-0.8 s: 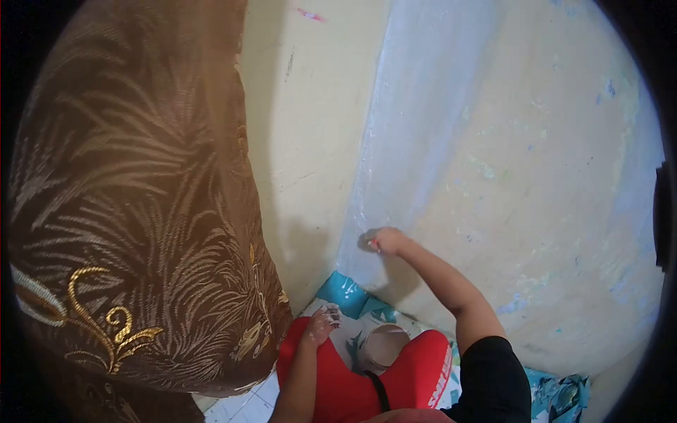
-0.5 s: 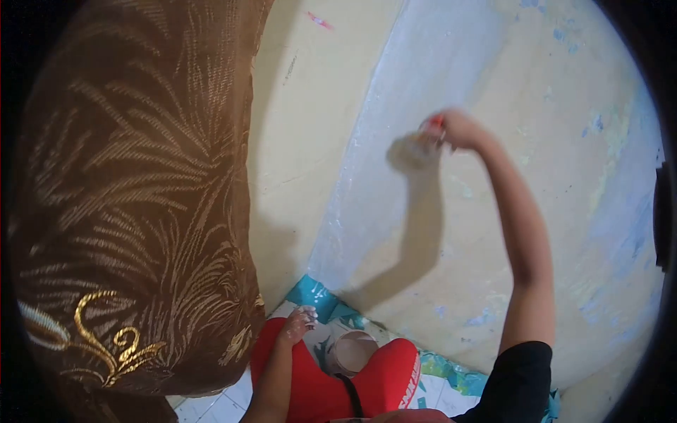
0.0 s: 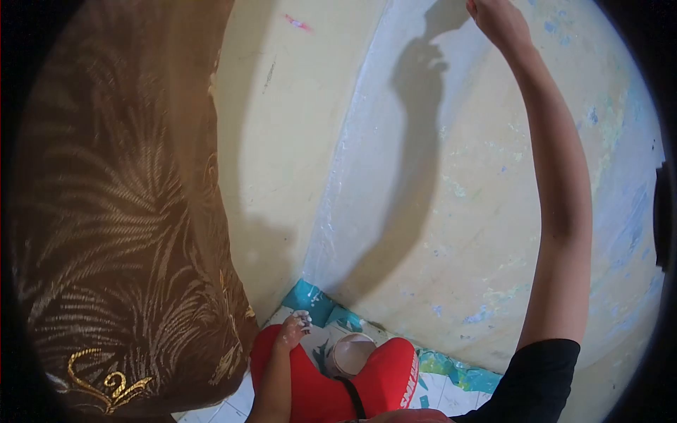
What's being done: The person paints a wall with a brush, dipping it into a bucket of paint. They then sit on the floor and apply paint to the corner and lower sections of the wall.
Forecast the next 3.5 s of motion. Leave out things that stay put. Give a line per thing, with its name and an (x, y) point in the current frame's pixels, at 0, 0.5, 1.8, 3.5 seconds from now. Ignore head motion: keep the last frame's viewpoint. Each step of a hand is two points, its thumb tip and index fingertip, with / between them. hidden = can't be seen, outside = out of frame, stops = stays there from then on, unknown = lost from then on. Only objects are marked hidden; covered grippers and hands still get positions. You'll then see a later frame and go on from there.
right hand: outside/(479, 1) (398, 174)/(413, 156) outside (419, 15)/(423, 16)

